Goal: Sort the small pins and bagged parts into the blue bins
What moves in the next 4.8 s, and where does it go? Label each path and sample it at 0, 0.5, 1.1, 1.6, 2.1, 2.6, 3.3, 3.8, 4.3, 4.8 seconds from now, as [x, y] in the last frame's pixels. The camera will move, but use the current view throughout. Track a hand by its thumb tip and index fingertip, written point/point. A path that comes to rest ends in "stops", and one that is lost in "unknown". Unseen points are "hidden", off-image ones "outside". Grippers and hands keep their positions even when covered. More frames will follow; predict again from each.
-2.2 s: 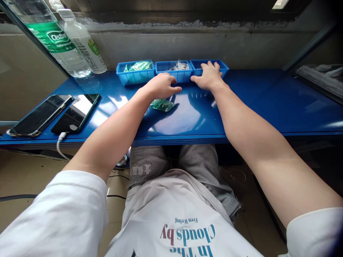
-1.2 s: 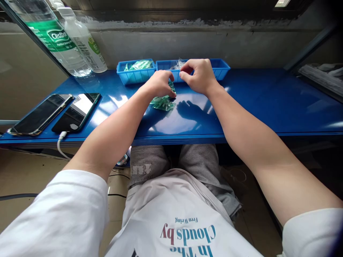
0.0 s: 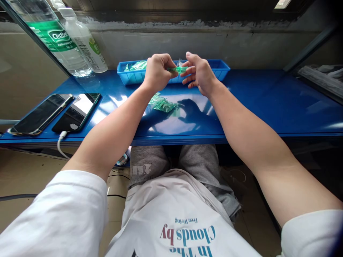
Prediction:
small green parts bag: [179, 70] [158, 51] [146, 64] [147, 65] hidden hidden hidden hidden hidden hidden
small green parts bag: [167, 106] [167, 106] [167, 106] [167, 106] [167, 106] [173, 96] [182, 75] [184, 64] [181, 64] [172, 56]
left hand: [177, 75]/[179, 69] [157, 58]/[155, 51] [143, 60]/[138, 59] [148, 63]/[137, 66] [151, 67]/[144, 64] [155, 69]/[147, 64] [169, 66]/[169, 71] [186, 76]/[176, 74] [181, 72]/[178, 75] [173, 59]/[170, 64]
right hand: [180, 53]/[183, 68] [171, 70]/[178, 75] [172, 90]/[173, 88] [167, 101]/[159, 89] [159, 118]/[149, 103] [170, 103]/[169, 100] [182, 77]/[181, 75] [180, 71]/[183, 59] [172, 70]/[183, 70] [172, 71]/[181, 69]

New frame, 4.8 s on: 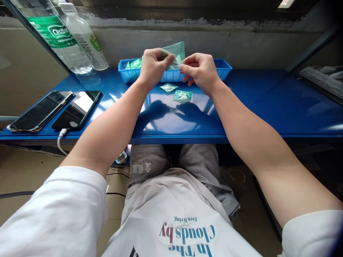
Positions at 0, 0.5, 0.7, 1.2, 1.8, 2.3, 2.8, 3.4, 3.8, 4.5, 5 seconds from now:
small green parts bag: [174, 54] [150, 52] [140, 51] [145, 60] [144, 59] hidden hidden hidden hidden hidden hidden
small green parts bag: [183, 96] [183, 96] [179, 95] [180, 96] [184, 85] [191, 65] [187, 61] [182, 55] [139, 36] [142, 58] [141, 57]
right hand: [174, 69]/[183, 68] [172, 101]/[171, 93] [173, 102]/[171, 93] [176, 102]/[174, 95] [180, 94]/[183, 90] [184, 72]/[188, 70] [175, 74]/[186, 63] [176, 71]/[183, 68] [176, 81]/[180, 78] [176, 87]/[177, 85] [164, 101]/[159, 79]

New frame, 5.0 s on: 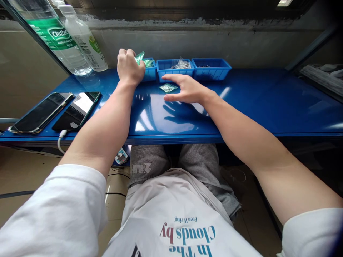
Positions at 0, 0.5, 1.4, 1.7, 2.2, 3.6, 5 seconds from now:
small green parts bag: [168, 88] [168, 88] [168, 88] [168, 88] hidden [183, 78] [164, 55]
left hand: [143, 60]/[137, 54] [153, 60]/[151, 52] [173, 66]/[173, 68] [213, 126]/[219, 113] [202, 103]/[203, 88] [186, 73]/[186, 80] [158, 61]/[160, 61]
right hand: [163, 101]/[158, 79] [150, 119]/[145, 100] [162, 100]/[164, 92] [189, 67]/[185, 69] [193, 71]/[192, 75] [174, 87]/[176, 84] [180, 79]/[181, 80]

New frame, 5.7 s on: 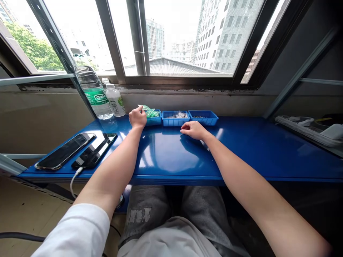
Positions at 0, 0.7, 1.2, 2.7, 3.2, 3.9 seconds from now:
left hand: [142, 110]/[142, 106] [143, 114]/[144, 112] [143, 112]/[143, 110] [167, 122]/[168, 123] [176, 134]/[178, 137] [177, 135]/[178, 137]
right hand: [181, 131]/[181, 131] [187, 120]/[187, 125] [198, 116]/[198, 119] [190, 121]/[189, 121] [180, 134]/[180, 136] [181, 135]/[179, 136]

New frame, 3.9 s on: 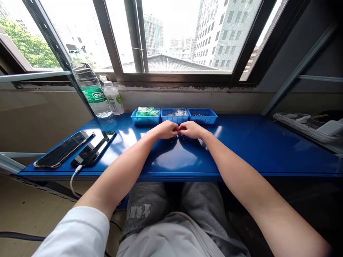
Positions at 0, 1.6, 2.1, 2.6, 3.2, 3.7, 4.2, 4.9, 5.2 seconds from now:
blue plastic bin: [146, 117] [143, 123] [145, 125] [160, 124] [180, 122] stops
pile of green parts bags: [147, 112] [145, 118] [147, 120] [162, 122] [180, 123] [179, 124] [180, 128] [178, 135] [178, 135]
left hand: [176, 132]/[177, 135] [132, 120]/[131, 116] [143, 116]/[138, 119] [157, 120]/[149, 118] [176, 124]/[164, 108] [173, 130]/[170, 108] [172, 129]/[172, 111] [173, 140]/[175, 112] [175, 130]/[175, 110]
right hand: [180, 132]/[178, 133] [179, 133]/[178, 133] [179, 132]/[178, 133] [174, 120]/[176, 119] [181, 126]/[188, 110] [182, 127]/[186, 108] [182, 132]/[185, 112] [180, 125]/[183, 113] [179, 126]/[184, 113]

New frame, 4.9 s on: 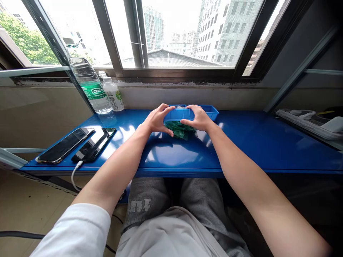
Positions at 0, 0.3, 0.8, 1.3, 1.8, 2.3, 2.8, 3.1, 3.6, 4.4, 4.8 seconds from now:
blue plastic bin: [178, 115] [179, 115] [178, 109] [161, 102] [139, 107] [143, 113] [145, 112] [141, 113] stops
left hand: [173, 137]/[175, 108] [175, 126]/[175, 106] [168, 113]/[167, 99] [147, 98]/[148, 100] [128, 107]/[128, 111] [130, 112]/[128, 112] [132, 110]/[129, 107] [151, 109]/[153, 105] [161, 118]/[165, 114] [165, 121]/[168, 119] [166, 115]/[168, 112]
right hand: [180, 121]/[183, 109] [179, 122]/[184, 110] [182, 114]/[190, 102] [191, 101]/[193, 96] [190, 103]/[192, 103] [194, 106]/[194, 110] [192, 112]/[190, 110] [190, 116]/[187, 114] [181, 124]/[180, 121] [180, 118]/[185, 125] [182, 117]/[181, 120]

